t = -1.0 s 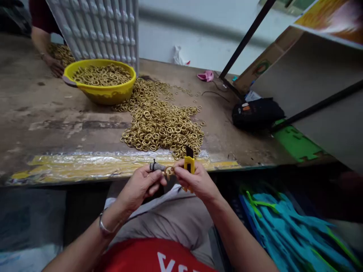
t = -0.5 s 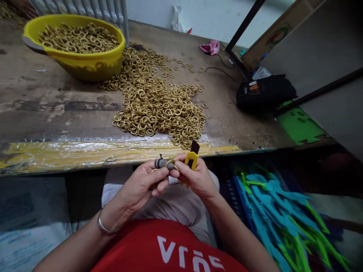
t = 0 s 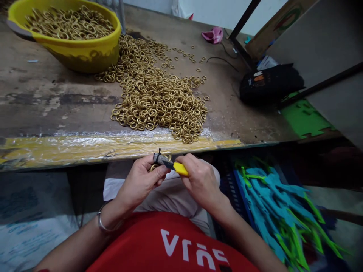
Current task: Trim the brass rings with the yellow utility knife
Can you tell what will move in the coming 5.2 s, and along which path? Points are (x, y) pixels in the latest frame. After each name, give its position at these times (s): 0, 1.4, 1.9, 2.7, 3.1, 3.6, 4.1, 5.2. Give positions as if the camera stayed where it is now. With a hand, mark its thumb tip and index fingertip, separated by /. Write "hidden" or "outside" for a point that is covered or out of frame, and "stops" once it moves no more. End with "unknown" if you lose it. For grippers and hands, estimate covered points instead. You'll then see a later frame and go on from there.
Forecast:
yellow utility knife: (180, 168) (189, 162) (186, 164) (178, 161) (172, 176) (170, 170) (178, 138) (175, 158)
bunch of brass rings: (167, 160) (167, 169) (164, 171) (162, 174) (157, 165) (153, 163) hidden hidden
left hand: (172, 166)/(167, 169) (167, 169)/(162, 173) (164, 174)/(163, 176) (164, 178)/(160, 181) (159, 173)/(157, 177) (158, 176)/(154, 183) (148, 177)/(144, 176) (160, 168)/(164, 167)
right hand: (184, 169)/(176, 165) (169, 169)/(169, 167) (167, 169)/(167, 171) (162, 166)/(165, 173) (176, 176)/(166, 172) (179, 166)/(172, 165) (182, 139)/(178, 138) (159, 155)/(166, 161)

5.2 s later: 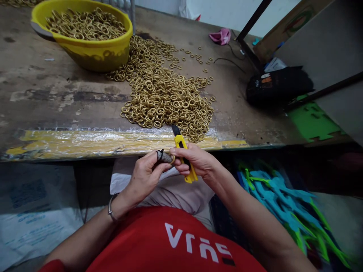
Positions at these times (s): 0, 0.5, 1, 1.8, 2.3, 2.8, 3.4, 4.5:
yellow utility knife: (184, 154) (183, 168) (182, 149) (184, 140) (181, 145) (178, 163) (179, 164) (189, 159)
bunch of brass rings: (172, 158) (172, 158) (167, 158) (154, 155) (163, 152) (168, 155) (168, 154) (172, 160)
left hand: (168, 163)/(171, 163) (171, 163)/(170, 168) (166, 162)/(165, 171) (167, 153)/(164, 150) (165, 155)/(166, 157) (169, 161)/(167, 164) (172, 167)/(171, 168) (173, 163)/(171, 162)
right hand: (169, 151)/(174, 157) (186, 170)/(183, 170) (191, 150)/(188, 152) (170, 138)/(175, 143) (169, 150)/(173, 159) (182, 165)/(179, 163) (186, 158)/(183, 160) (175, 161)/(174, 165)

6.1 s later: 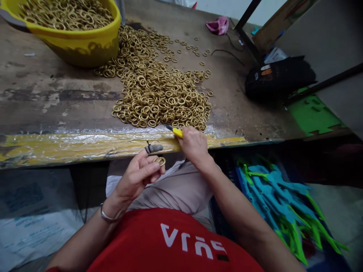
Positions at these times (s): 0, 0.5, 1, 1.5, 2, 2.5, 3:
yellow utility knife: (178, 132) (186, 147) (177, 165) (184, 149) (188, 132) (188, 132) (195, 139)
bunch of brass rings: (160, 161) (150, 171) (146, 168) (150, 183) (153, 170) (155, 161) hidden
left hand: (161, 163)/(162, 158) (162, 157)/(167, 157) (163, 164)/(164, 168) (172, 183)/(167, 185) (161, 158)/(161, 161) (167, 146)/(162, 155) (168, 147)/(168, 151)
right hand: (180, 134)/(183, 136) (171, 148)/(172, 151) (176, 164)/(171, 163) (191, 153)/(187, 152) (190, 134)/(192, 135) (192, 134)/(193, 135) (179, 139)/(180, 146)

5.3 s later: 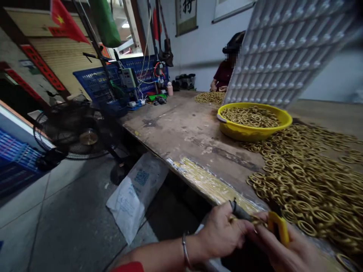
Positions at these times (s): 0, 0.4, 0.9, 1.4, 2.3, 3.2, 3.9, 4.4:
yellow utility knife: (278, 225) (195, 172) (195, 172) (196, 172) (195, 171) (219, 182) hidden hidden
linked brass rings: (258, 222) hidden hidden hidden hidden (216, 187) hidden hidden
black floor fan: (79, 134) (79, 134) (103, 125) hidden hidden (115, 132) hidden hidden
left hand: (254, 224)/(247, 224) (149, 128)/(147, 125) (127, 119)/(124, 121) unknown
right hand: (252, 224)/(252, 221) (202, 172)/(199, 173) (199, 171)/(196, 168) (197, 170)/(197, 168) (198, 171)/(198, 169) (222, 187)/(220, 186) unknown

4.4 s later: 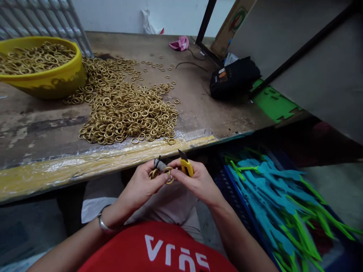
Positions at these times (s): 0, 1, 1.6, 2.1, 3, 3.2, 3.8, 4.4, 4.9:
yellow utility knife: (187, 166) (162, 150) (156, 171) (174, 147) (158, 163) (160, 161) (153, 176) (148, 178) (154, 155)
bunch of brass rings: (153, 173) (128, 164) (125, 168) (120, 182) (118, 177) (121, 176) (118, 177) (118, 183) (100, 184)
linked brass rings: (169, 175) (145, 159) (141, 161) (141, 168) hidden hidden hidden hidden hidden
linked brass rings: hidden hidden hidden hidden (139, 171) (141, 170) (136, 169) (132, 168) (122, 172)
left hand: (173, 174)/(168, 173) (142, 160)/(144, 165) (142, 166)/(138, 173) (137, 179)/(133, 185) (134, 175)/(136, 172) (137, 174)/(137, 174) (134, 174)/(135, 175) (132, 178)/(131, 170) (117, 180)/(117, 172)
right hand: (171, 170)/(170, 169) (147, 155)/(148, 156) (162, 171)/(152, 166) (170, 153)/(169, 157) (141, 171)/(141, 172) (141, 169)/(141, 169) (150, 176)/(140, 171) (156, 178)/(144, 172) (142, 157)/(146, 165)

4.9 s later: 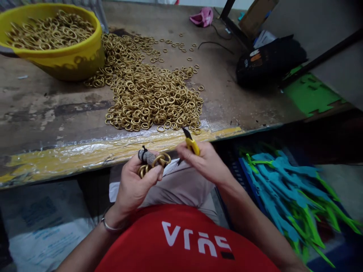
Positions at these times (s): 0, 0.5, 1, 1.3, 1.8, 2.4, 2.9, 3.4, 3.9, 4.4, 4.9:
yellow utility knife: (192, 144) (186, 155) (185, 159) (185, 162) (181, 172) (182, 169) (185, 162) (181, 158) (183, 165) (172, 169) (203, 132)
linked brass rings: (163, 159) (161, 162) (162, 166) (166, 167) (163, 169) (164, 164) (165, 164) (166, 164) (163, 162) (160, 162) hidden
left hand: (161, 167)/(158, 160) (155, 161)/(161, 161) (162, 170)/(162, 167) (165, 172)/(164, 171) (157, 172)/(160, 168) (161, 174)/(161, 167) (166, 174)/(162, 173) (168, 177)/(166, 177) (160, 171)/(158, 174) (159, 173)/(159, 172) (148, 178)/(142, 176)
right hand: (180, 146)/(181, 154) (166, 160)/(168, 160) (166, 162)/(167, 168) (171, 158)/(173, 167) (170, 166)/(170, 174) (172, 163)/(169, 169) (168, 162)/(171, 165) (164, 162)/(170, 166) (174, 166)/(171, 165) (174, 164)/(173, 167) (195, 133)/(198, 137)

